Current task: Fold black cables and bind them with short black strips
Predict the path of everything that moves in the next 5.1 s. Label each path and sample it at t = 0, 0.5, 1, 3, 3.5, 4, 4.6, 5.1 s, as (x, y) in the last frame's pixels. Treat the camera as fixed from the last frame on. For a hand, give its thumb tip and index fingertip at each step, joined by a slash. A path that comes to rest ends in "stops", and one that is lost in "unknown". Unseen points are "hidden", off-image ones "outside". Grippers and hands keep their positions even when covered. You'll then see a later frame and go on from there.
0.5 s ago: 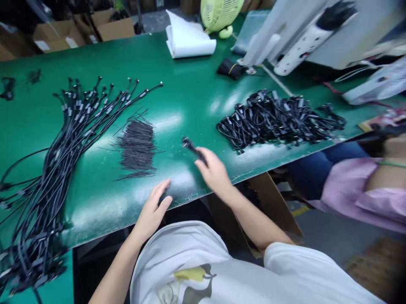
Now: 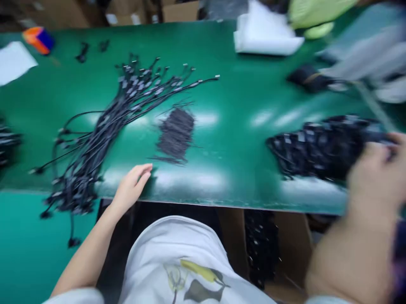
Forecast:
black cable: hidden hidden hidden (96, 208) (112, 187) (129, 179) (161, 189) (162, 186)
left hand: (149, 174)/(152, 168) (59, 154)/(53, 148) (76, 162)/(78, 164) (70, 218)/(101, 213) (81, 191)/(92, 197) (104, 179)/(119, 174) (157, 199)/(163, 197) (163, 194)/(162, 200)

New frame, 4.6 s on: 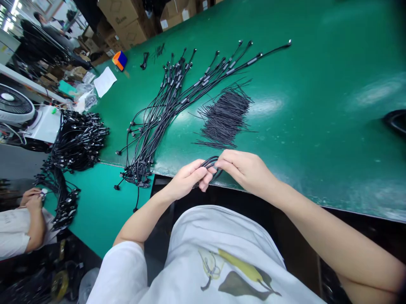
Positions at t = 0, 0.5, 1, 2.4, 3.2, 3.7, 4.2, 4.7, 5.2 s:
black cable: (211, 164) (212, 162) (223, 164) (232, 163) (230, 159) (252, 166) (226, 186) (228, 168) (235, 167)
short black twist tie: hidden hidden hidden hidden (220, 163) (223, 164) (225, 165) (228, 166) (235, 167)
left hand: (209, 169)/(213, 172) (213, 170)/(210, 178) (227, 181)/(224, 167) (230, 162)/(230, 177) (230, 163)/(233, 164) (226, 179)/(225, 186) (234, 180)/(226, 186) (226, 168)/(229, 175) (228, 181)/(238, 187)
right hand: (217, 160)/(222, 167) (225, 154)/(225, 160) (229, 149)/(225, 153) (246, 128)/(236, 142) (233, 174)/(230, 174) (226, 184)/(226, 187) (230, 179)/(234, 182) (233, 161)/(238, 171) (236, 165)/(244, 175)

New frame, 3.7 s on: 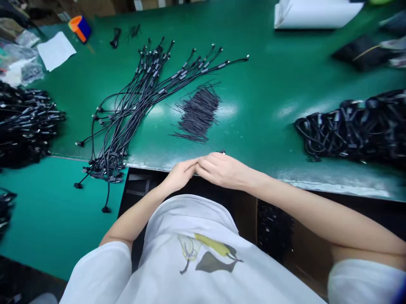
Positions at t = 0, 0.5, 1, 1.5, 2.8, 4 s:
black cable: (221, 154) (200, 173) (202, 156) (208, 155) (210, 150) (214, 149)
short black twist tie: (197, 154) (200, 154) (202, 155) (208, 155) hidden hidden
left hand: (201, 166)/(200, 173) (207, 167)/(200, 173) (201, 157)/(203, 163) (203, 168)/(210, 172) (217, 166)/(215, 148) (209, 146)/(213, 139)
right hand: (201, 171)/(200, 174) (203, 167)/(206, 170) (207, 150)/(210, 159) (209, 153)/(215, 162) (210, 156)/(211, 159) (215, 157)/(213, 149)

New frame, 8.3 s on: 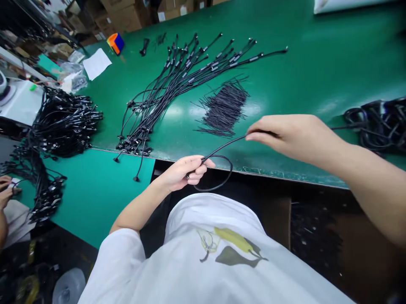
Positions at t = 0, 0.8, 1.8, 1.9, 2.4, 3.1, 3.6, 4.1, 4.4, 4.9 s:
black cable: (219, 154) (216, 152) (226, 153) (225, 154) (229, 162) (234, 147) (221, 138) (224, 141) (233, 147) (234, 159)
short black twist tie: hidden hidden hidden hidden hidden hidden (242, 114) (252, 125) (225, 150) hidden
left hand: (204, 160)/(211, 167) (219, 145)/(222, 151) (228, 170)/(224, 150) (230, 169)/(229, 163) (231, 161)/(233, 175) (231, 151)/(230, 162) (223, 138)/(222, 150) (224, 141)/(227, 142) (228, 153)/(233, 150) (231, 169)/(226, 173)
right hand: (246, 136)/(249, 136) (238, 178)/(231, 181) (234, 136)/(226, 139) (237, 135)/(227, 134) (249, 121)/(226, 138) (251, 122)/(239, 131) (243, 115)/(245, 114) (255, 123)/(256, 128) (234, 161)/(229, 162) (229, 174)/(226, 171)

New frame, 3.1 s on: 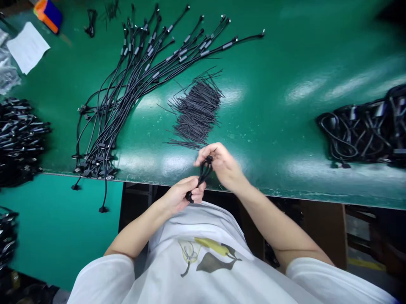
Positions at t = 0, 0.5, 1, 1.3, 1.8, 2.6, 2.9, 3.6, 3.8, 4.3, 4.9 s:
black cable: (202, 176) (189, 160) (191, 168) (203, 173) (203, 190) (189, 184) (193, 180) (199, 178) (189, 178) (186, 173) (184, 188)
short black twist tie: hidden (214, 120) (223, 140) (195, 176) hidden hidden hidden hidden hidden hidden (184, 188)
left hand: (199, 179)/(200, 189) (190, 163)/(192, 173) (190, 171)/(196, 165) (197, 178)/(204, 171) (200, 204)/(197, 203) (188, 189)/(188, 192) (197, 188)/(191, 189) (197, 183)/(196, 186) (195, 178)/(192, 181) (194, 191)/(204, 192) (180, 182)/(195, 180)
right hand: (217, 152)/(208, 153) (215, 121)/(218, 120) (226, 139)/(228, 143) (204, 193)/(199, 191) (198, 210)/(196, 201) (189, 189)/(194, 190) (196, 193)/(195, 192) (195, 194)/(196, 189) (191, 181)/(193, 181) (191, 180)/(200, 188) (189, 193)/(194, 197)

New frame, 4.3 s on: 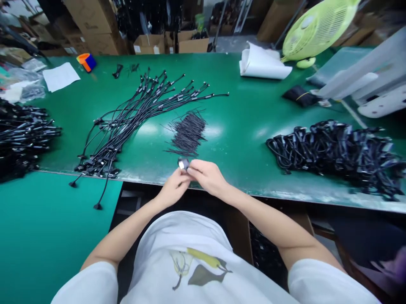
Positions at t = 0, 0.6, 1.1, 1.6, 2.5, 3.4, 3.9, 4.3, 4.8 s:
black cable: (184, 166) (182, 178) (203, 190) (189, 172) (179, 170) hidden hidden hidden hidden
black cable: hidden hidden hidden hidden hidden hidden hidden (104, 121) (59, 79)
short black twist tie: hidden (182, 178) (187, 175) (192, 172) hidden hidden hidden hidden hidden
left hand: (190, 181)/(196, 182) (181, 168)/(190, 173) (188, 188)/(204, 180) (182, 174)/(182, 155) (178, 163)/(177, 161) (138, 157)/(140, 151) (94, 154)/(95, 152) (78, 141)/(82, 142) (47, 168)/(50, 181)
right hand: (188, 170)/(194, 178) (185, 181)/(189, 187) (192, 180)/(193, 188) (198, 173)/(192, 178) (191, 173)/(184, 166) (302, 144)/(321, 137) unknown

